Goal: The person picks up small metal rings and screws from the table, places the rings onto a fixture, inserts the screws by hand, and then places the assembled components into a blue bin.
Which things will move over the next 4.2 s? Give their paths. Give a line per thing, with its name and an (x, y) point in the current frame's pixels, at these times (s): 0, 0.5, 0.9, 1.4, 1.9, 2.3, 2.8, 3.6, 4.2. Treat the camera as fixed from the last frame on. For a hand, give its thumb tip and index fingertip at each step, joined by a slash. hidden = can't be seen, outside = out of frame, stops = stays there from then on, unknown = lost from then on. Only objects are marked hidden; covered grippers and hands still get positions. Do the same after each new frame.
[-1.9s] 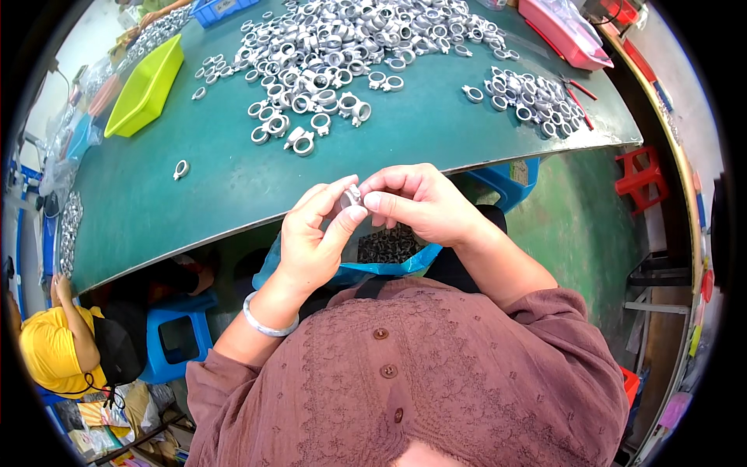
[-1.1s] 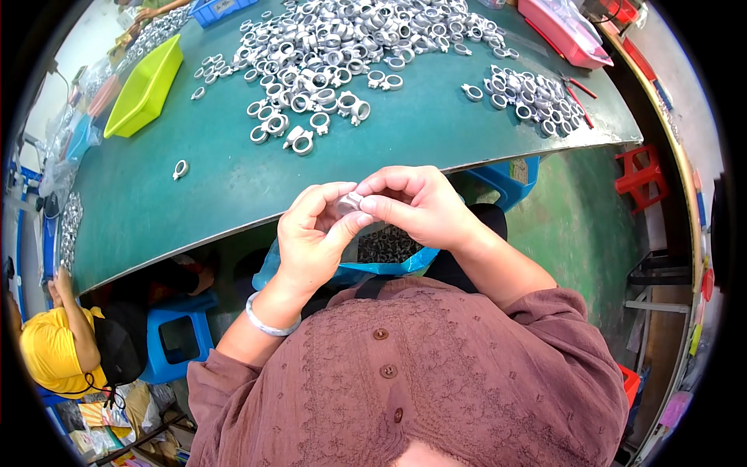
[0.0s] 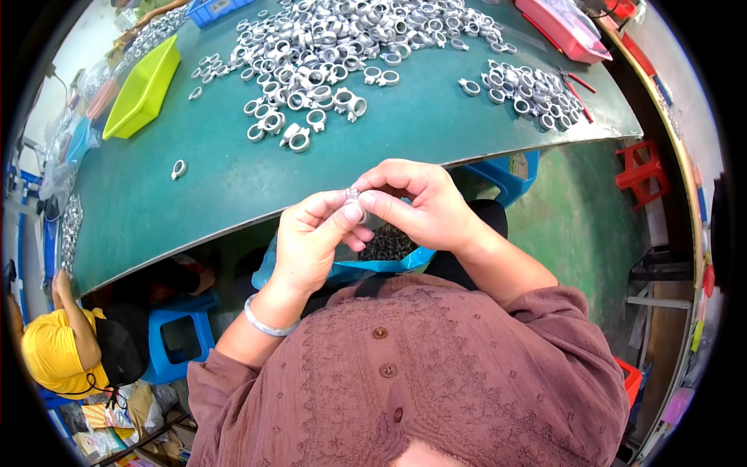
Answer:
silver metal ring clamp: (356, 204) (361, 214) (367, 225) (364, 224) (362, 215) (361, 213) (358, 207) (355, 207) (331, 232)
left hand: (353, 209)/(359, 196) (355, 212)/(363, 203) (363, 225)/(370, 216) (361, 224)/(367, 214) (354, 216)/(359, 203) (332, 202)/(360, 216) (334, 204)/(354, 207) (345, 215)/(341, 185) (323, 201)/(343, 204)
right hand: (366, 200)/(360, 193) (372, 187)/(363, 187) (372, 206)/(370, 205) (378, 206)/(373, 208) (371, 202)/(366, 203) (370, 191)/(369, 198) (375, 191)/(369, 193) (378, 212)/(364, 194) (370, 113)/(363, 103)

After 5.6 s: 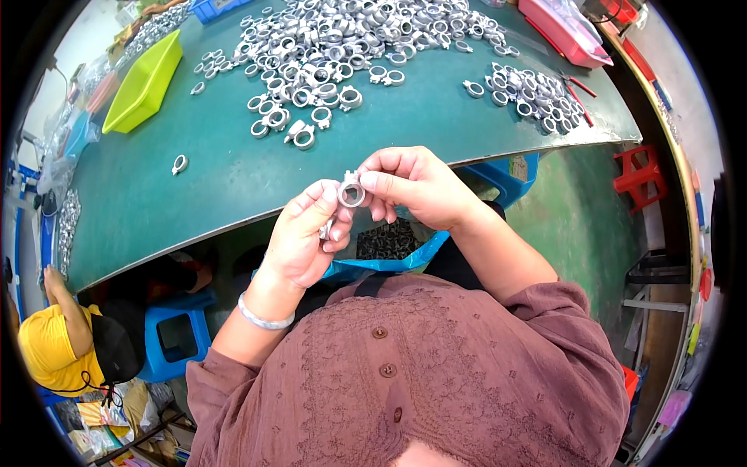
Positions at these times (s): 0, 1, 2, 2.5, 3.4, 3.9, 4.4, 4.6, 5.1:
silver metal ring clamp: (327, 229) (335, 228) (364, 239) hidden hidden hidden hidden hidden hidden
silver metal ring clamp: (351, 193) (355, 199) (360, 232) hidden hidden hidden hidden hidden hidden
silver metal ring clamp: (348, 104) (348, 104) (348, 104) (343, 121) (345, 190) (345, 192) (345, 200) stops
left hand: (328, 186)/(341, 196) (333, 193)/(338, 198) (359, 210)/(372, 209) (345, 202)/(358, 184) (335, 197)/(351, 174) (340, 200)/(351, 176) (331, 201)/(350, 185) (329, 200)/(350, 186) (328, 196)/(350, 201)
right hand: (365, 179)/(357, 187) (371, 185)/(360, 185) (363, 129)/(358, 113) (356, 135)/(354, 128) (370, 192)/(363, 180) (366, 197)/(358, 179) (363, 193)/(356, 186) stops

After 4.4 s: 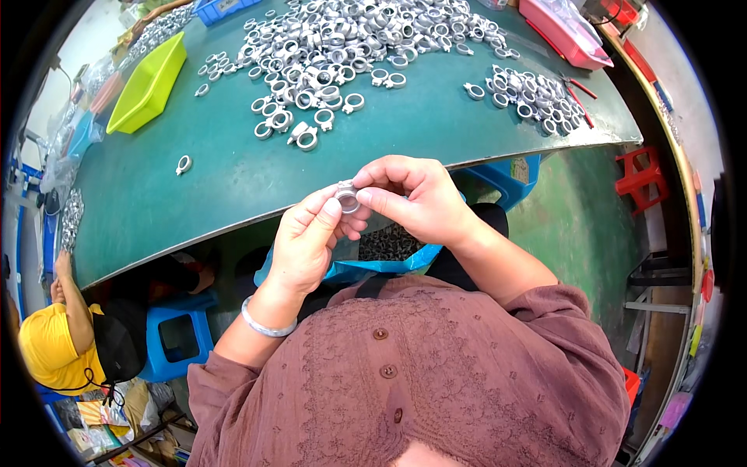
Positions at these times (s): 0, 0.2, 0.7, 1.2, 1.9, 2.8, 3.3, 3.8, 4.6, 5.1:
left hand: (333, 201)/(353, 186) (331, 200)/(352, 187) (330, 196)/(352, 201) (332, 198)/(354, 193) (341, 209)/(358, 195) (337, 204)/(358, 194) (337, 206)/(354, 184) (334, 210)/(355, 187) (357, 223)/(334, 174) (357, 225)/(354, 191)
right hand: (365, 194)/(358, 186) (365, 193)/(358, 188) (365, 195)/(358, 190) (366, 198)/(359, 192) (374, 202)/(371, 200) (372, 211)/(368, 205) (365, 211)/(368, 202) (368, 200)/(362, 197) (377, 208)/(362, 190) (374, 202)/(358, 189)

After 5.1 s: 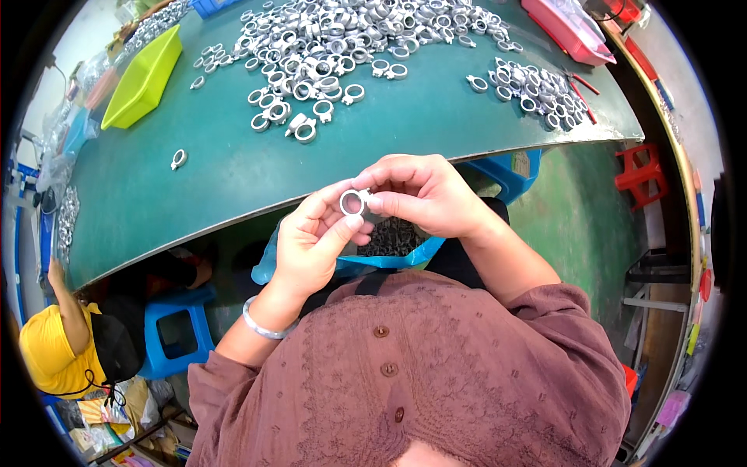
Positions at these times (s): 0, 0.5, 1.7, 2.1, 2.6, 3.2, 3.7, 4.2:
silver metal ring clamp: (353, 203) (329, 225) (317, 220) (323, 227) (314, 219) hidden hidden hidden
silver metal ring clamp: (354, 92) (358, 98) (339, 196) (343, 197) (341, 197) (354, 216) hidden hidden
silver metal ring clamp: (295, 123) (295, 123) (295, 123) (295, 123) (295, 123) (295, 123) (310, 172) (324, 191)
left hand: (357, 219)/(355, 184) (322, 212)/(332, 203) (310, 181)/(336, 192) (321, 188)/(341, 198) (350, 210)/(325, 176) (357, 226)/(356, 204) (302, 187)/(330, 183) (326, 206)/(325, 182)
right hand: (375, 195)/(359, 182) (368, 106)/(362, 97) (357, 184)/(342, 173) (361, 183)/(345, 174) (367, 191)/(354, 172) (333, 138)/(324, 127) (337, 185)/(322, 179) (344, 204)/(346, 186)

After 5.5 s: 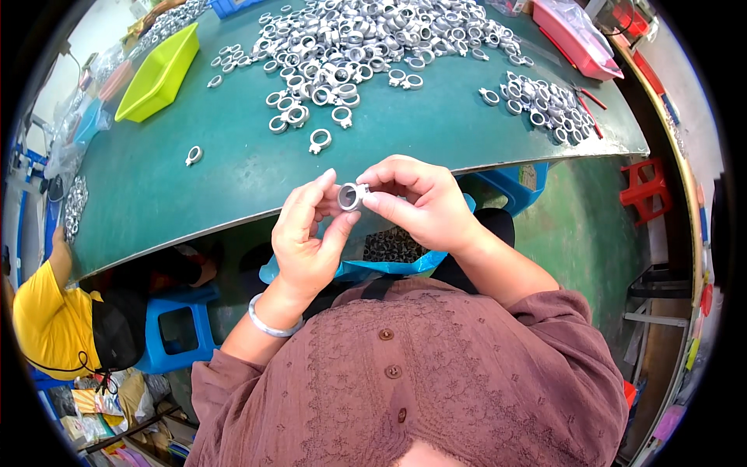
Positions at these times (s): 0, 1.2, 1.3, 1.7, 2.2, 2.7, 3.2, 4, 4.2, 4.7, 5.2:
silver metal ring clamp: (320, 139) (322, 143) (329, 154) (342, 179) (349, 183) (347, 190) (336, 192) (329, 206) (327, 210) (323, 218) (323, 220)
silver metal ring clamp: (342, 116) (342, 116) (342, 116) (342, 116) (342, 116) (342, 116) (342, 116) (345, 145) (340, 180) (348, 184) (349, 189)
left hand: (351, 213)/(336, 176) (351, 214)/(356, 195) (334, 196)/(344, 177) (329, 185)/(341, 186) (319, 181)/(339, 185) (355, 211)/(325, 169) (347, 211)/(310, 163) (330, 196)/(329, 166) (338, 192)/(334, 158) (332, 178)/(344, 175) (330, 180)/(340, 188)
right hand: (369, 202)/(366, 185) (341, 150)/(322, 134) (346, 162)/(330, 143) (356, 188)/(344, 168) (370, 183)/(355, 170) (370, 193)/(356, 164) (368, 147)/(355, 130) (358, 162)/(359, 153) (351, 188)/(345, 184) (366, 176)/(351, 191) (364, 176)/(354, 186)

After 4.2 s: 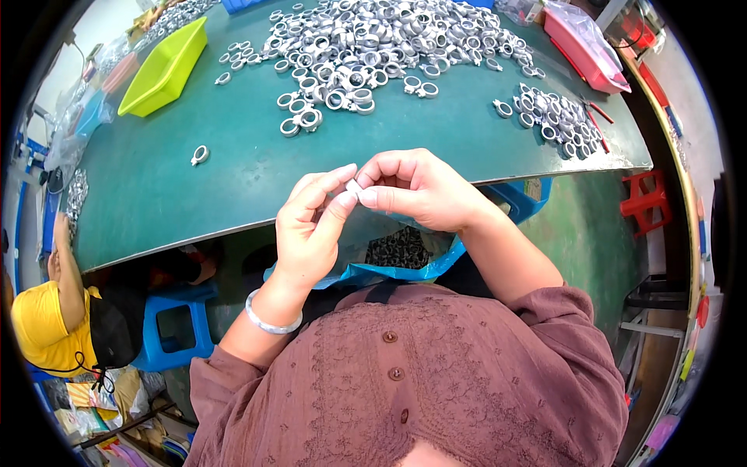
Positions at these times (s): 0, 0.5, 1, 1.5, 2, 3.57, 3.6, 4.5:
silver metal ring clamp: (342, 221) (337, 229) (336, 231) (349, 243) (355, 247) hidden hidden hidden
silver metal ring clamp: (355, 189) (363, 193) (364, 199) (372, 206) (363, 206) hidden hidden hidden
left hand: (352, 201)/(349, 166) (346, 187)/(359, 184) (345, 189)/(354, 198) (353, 196)/(368, 207) (364, 213)/(358, 182) (353, 144)/(330, 91) (353, 147)/(331, 93) (336, 190)/(343, 174)
right hand: (366, 198)/(360, 194) (383, 187)/(365, 201) (380, 187)/(368, 196) (386, 194)/(369, 193) (392, 195)/(372, 169) (357, 110)/(350, 88) (360, 113)/(352, 90) (358, 188)/(364, 164)

